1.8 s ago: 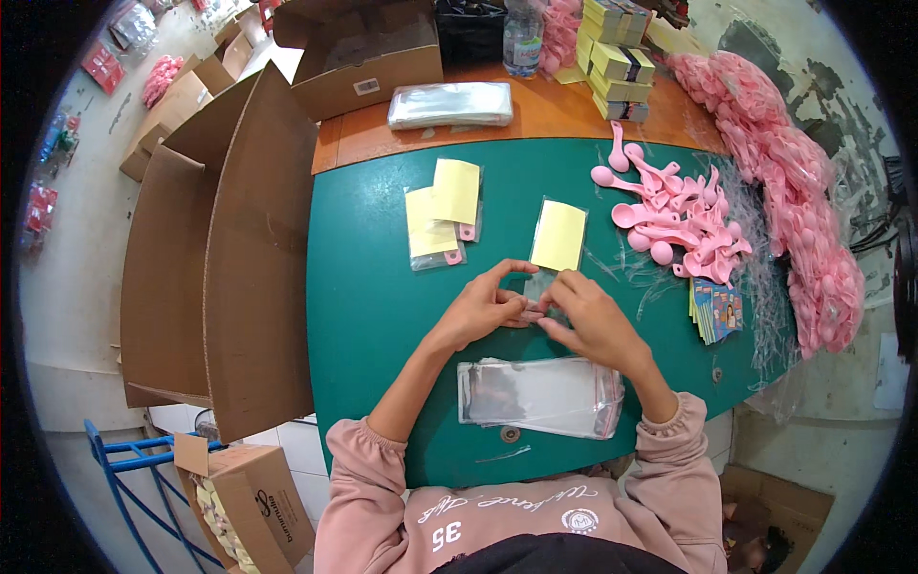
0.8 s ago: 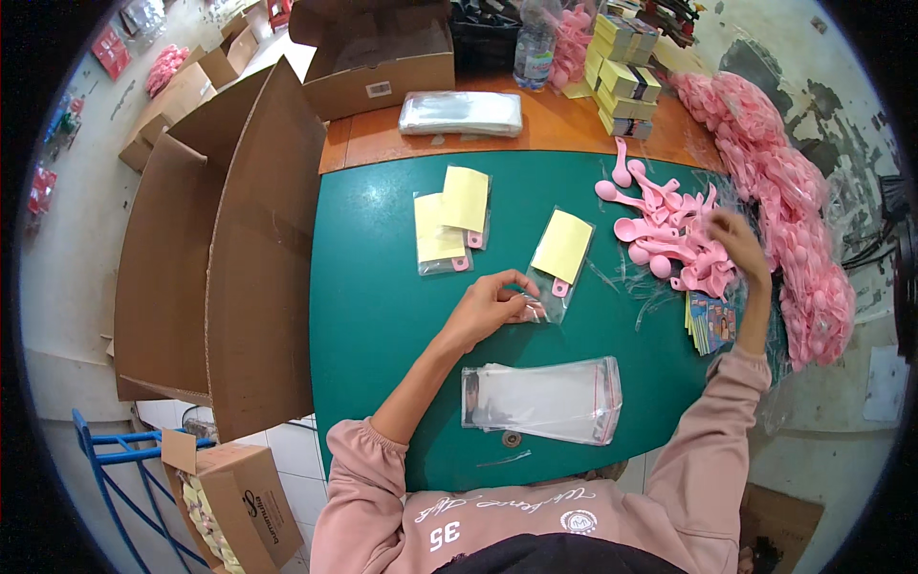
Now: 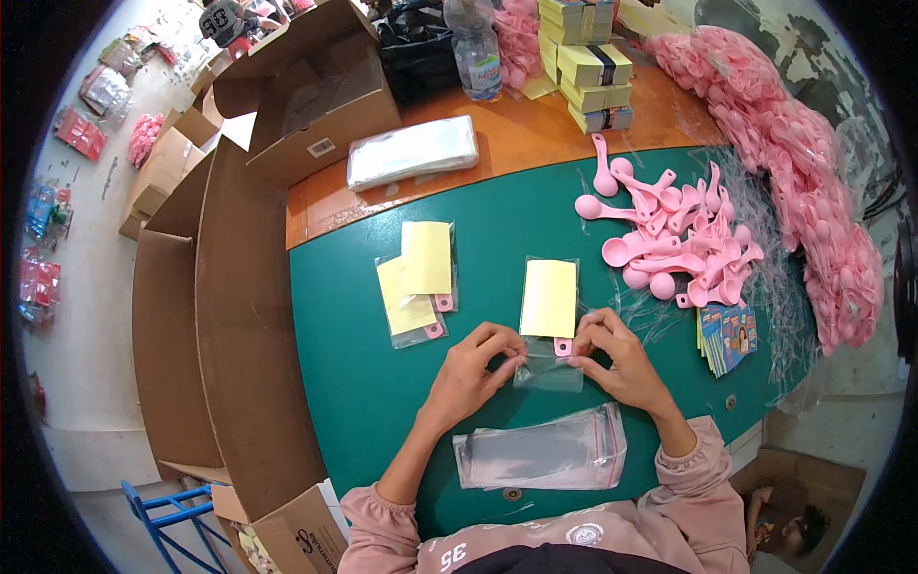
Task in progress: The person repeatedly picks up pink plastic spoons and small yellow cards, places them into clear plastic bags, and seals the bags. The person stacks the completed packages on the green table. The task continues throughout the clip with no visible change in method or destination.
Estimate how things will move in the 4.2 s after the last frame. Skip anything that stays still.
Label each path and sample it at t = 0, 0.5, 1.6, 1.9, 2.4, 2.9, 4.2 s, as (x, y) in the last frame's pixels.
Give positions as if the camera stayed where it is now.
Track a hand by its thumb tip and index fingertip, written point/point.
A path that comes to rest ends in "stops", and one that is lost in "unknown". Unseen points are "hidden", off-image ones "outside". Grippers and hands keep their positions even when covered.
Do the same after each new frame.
bagged pink spoon with yellow card: (549, 311) (548, 313) (399, 246) stops
clear plastic bag: hidden hidden (554, 438) (555, 432) (537, 435) (530, 421) (536, 423)
pink plastic spoon: hidden hidden hidden hidden (616, 380) (608, 371) (527, 423)
left hand: (516, 363)/(520, 343) (526, 361)/(520, 357) (538, 399)/(542, 378) (568, 409)/(571, 394) (553, 398)/(551, 385) (547, 384)/(547, 362) (560, 387)/(573, 390)
right hand: (576, 361)/(580, 352) (575, 345)/(585, 343) (684, 233)/(683, 224) (672, 237)/(672, 226) (653, 355)/(657, 350) (655, 359)/(676, 342) (605, 455)/(583, 404)

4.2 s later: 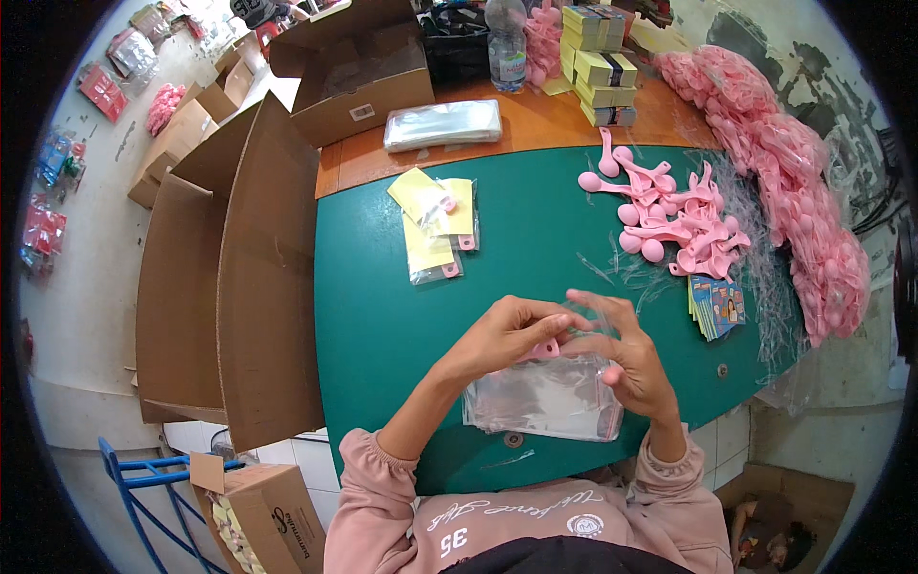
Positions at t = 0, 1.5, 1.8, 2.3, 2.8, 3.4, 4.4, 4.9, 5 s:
clear plastic bag: (545, 352) (543, 345) (550, 360) (576, 307) (557, 259) (535, 258) (532, 265) (535, 276) (534, 275)
pink plastic spoon: (536, 352) (517, 359) (532, 374) (561, 317) (563, 270) hidden (550, 284) (555, 304) (555, 304)
yellow-backed picture card: hidden (617, 313) (586, 343) (579, 295) (545, 237) (534, 242) (531, 247) (534, 267) (531, 267)
left hand: (567, 318)/(578, 330) (563, 313)/(572, 324) (576, 346)/(582, 313) (525, 324)/(540, 288) (526, 297)/(517, 266) (508, 309)/(502, 278) (512, 309)/(532, 302) (526, 318)/(522, 315) (523, 315)/(517, 315)
right hand: (614, 367)/(589, 334) (642, 299)/(643, 290) (590, 348)/(599, 330) (605, 307)/(614, 300) (578, 280)/(583, 256) (523, 329)/(528, 315) (566, 317)/(563, 284) (565, 312)/(568, 308) (563, 307)/(568, 306)

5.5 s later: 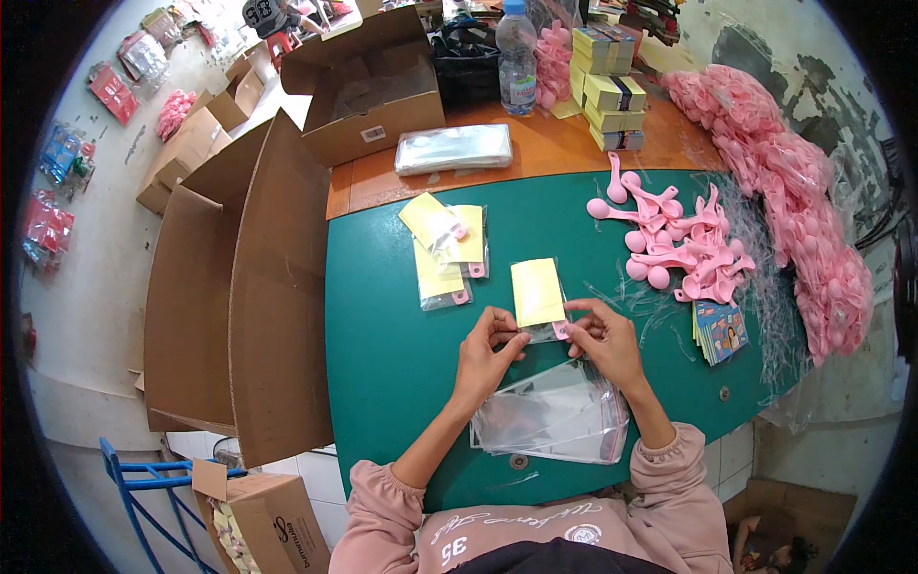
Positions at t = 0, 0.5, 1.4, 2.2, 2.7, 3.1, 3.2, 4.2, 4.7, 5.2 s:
clear plastic bag: (539, 300) (421, 237) (388, 247) stops
pink plastic spoon: (559, 327) (506, 304) (409, 261) stops
yellow-backed picture card: (538, 291) (419, 229) (384, 240) stops
clear plastic bag: hidden (555, 379) (562, 364) (556, 363) (552, 367) (549, 365) (549, 362) (538, 344) stops
pink plastic spoon: hidden hidden (660, 284) (604, 299) (603, 304) (575, 327) (574, 328) (515, 370) stops
yellow-backed picture card: hidden hidden hidden hidden hidden hidden hidden (731, 327) (690, 276) (613, 311)
left hand: (524, 335)/(514, 325) (485, 296)/(472, 255) (572, 355)/(561, 343) (563, 336)/(554, 325) (563, 341)/(556, 319) (563, 335)/(564, 313) (561, 328)/(565, 312) (542, 302)/(556, 311) (549, 310)/(559, 318) (550, 307)/(560, 312)
right hand: (567, 329)/(568, 314) (666, 258)/(660, 249) (664, 249)/(659, 242) (616, 282)/(636, 257) (620, 287)/(649, 269) (596, 299)/(611, 288) (597, 298)/(610, 288) (738, 324)/(753, 311) (717, 300)/(719, 281) (646, 308)/(641, 276)

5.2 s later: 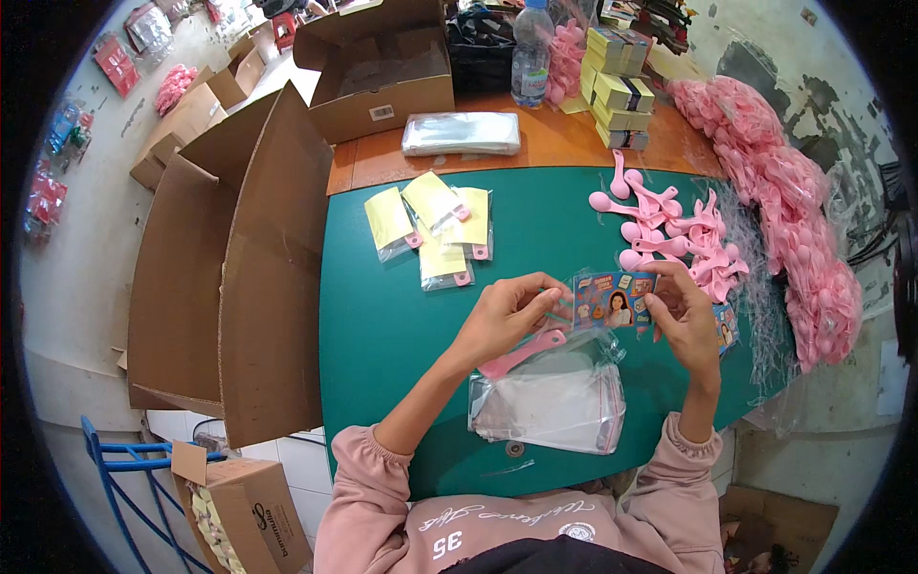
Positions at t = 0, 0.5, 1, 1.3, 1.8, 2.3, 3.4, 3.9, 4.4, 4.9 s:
clear plastic bag: (545, 330) (551, 334) (548, 331) (545, 326) (544, 315) (540, 306) (535, 311) (549, 271) (520, 254) (543, 233)
pink plastic spoon: (521, 353) (522, 359) (519, 358) (519, 352) (516, 341) (507, 332) (521, 337) (539, 292) (537, 272) hidden
yellow-backed picture card: (615, 300) (609, 295) (604, 292) (605, 296) (579, 295) (566, 296) (553, 292) (552, 261) (515, 235) (541, 213)
left hand: (555, 292)/(563, 299) (558, 295)/(567, 306) (555, 297)/(560, 303) (552, 286)/(561, 296) (557, 278)/(560, 281) (554, 275)/(561, 251) (547, 282)/(537, 207) (516, 285)/(514, 215) (506, 248)/(494, 237) (517, 274)/(499, 239)
right hand: (648, 299)/(645, 268) (636, 291)/(634, 263) (627, 289)/(628, 268) (639, 284)/(637, 265) (603, 278)/(605, 261) (589, 287)/(599, 270) (569, 294)/(568, 278) (581, 263)/(587, 260) (545, 289)/(543, 252) (548, 263)/(545, 240)

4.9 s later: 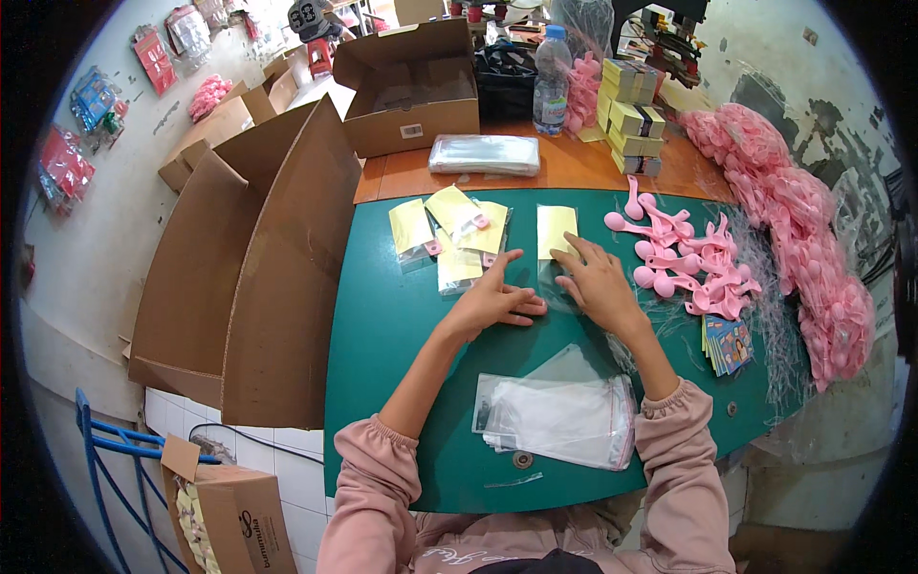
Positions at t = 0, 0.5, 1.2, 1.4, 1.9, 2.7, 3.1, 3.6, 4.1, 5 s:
clear plastic bag: (558, 251) (556, 252) (554, 264) (549, 266) (558, 265) (556, 266) (492, 218) (449, 230) stops
pink plastic spoon: hidden hidden (565, 283) (560, 283) (579, 285) (575, 292) (529, 272) (472, 248) stops
yellow-backed picture card: (556, 231) (555, 233) (556, 246) (549, 248) (557, 257) (555, 260) (493, 212) (446, 224) stops
clear plastic bag: hidden hidden (574, 365) (574, 365) (574, 365) (574, 365) (574, 365) (580, 359) (551, 330) (558, 337)
pink plastic spoon: hidden hidden hidden hidden (631, 226) (631, 226) (634, 227) (670, 185) (631, 279) (612, 294)
left hand: (531, 287)/(516, 256) (532, 283)/(523, 262) (538, 289)/(548, 284) (531, 286)/(541, 288) (536, 294)/(533, 288) (537, 292)/(529, 276) (485, 246)/(482, 218) (571, 346)/(572, 323) (579, 312)/(571, 307) (583, 315)/(584, 316)
right hand: (563, 279)/(560, 256) (549, 307)/(553, 295) (678, 246)/(679, 233) (584, 312)/(588, 271) (582, 295)/(581, 289) (578, 288)/(582, 278) (644, 229)/(639, 220) (678, 200)/(672, 191) (656, 252)/(664, 242) (635, 265)/(645, 258)

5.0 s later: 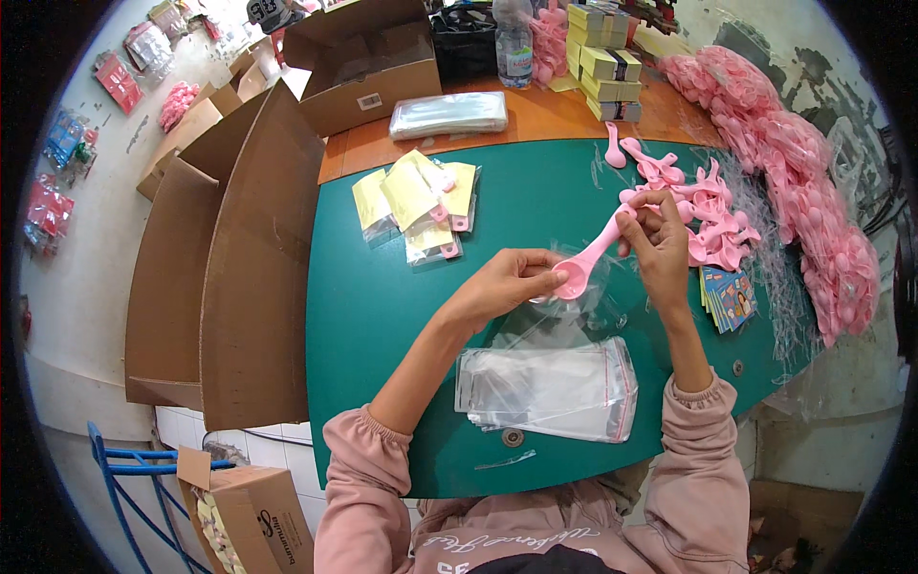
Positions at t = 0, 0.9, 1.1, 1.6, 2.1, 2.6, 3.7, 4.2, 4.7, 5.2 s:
clear plastic bag: (542, 301) (523, 292) (522, 278) (512, 269) (518, 283) (512, 283) (551, 271) (567, 220) (539, 219) (539, 223)
pink plastic spoon: (595, 250) (511, 304) (498, 301) (486, 293) (493, 298) (487, 299) (534, 283) (554, 216) hidden hidden
yellow-backed picture card: hidden hidden hidden (738, 291) (600, 235) (604, 227) (541, 260) (559, 201) (540, 199) (537, 204)
left hand: (567, 275)/(570, 276) (548, 237)/(563, 251) (533, 229)/(551, 247) (523, 221)/(544, 246) (542, 228)/(558, 249) (539, 228)/(555, 248) (511, 277)/(524, 222) (512, 228)/(500, 203) (517, 264)/(506, 232) (516, 260)/(519, 234)
right hand: (621, 215)/(632, 208) (590, 277)/(557, 263) (657, 253)/(635, 236) (756, 281)/(768, 280) (638, 210)/(641, 202) (635, 212)/(642, 207) (585, 270)/(585, 271) (579, 219)/(578, 207) (533, 276)/(537, 259) (532, 283)/(539, 274)

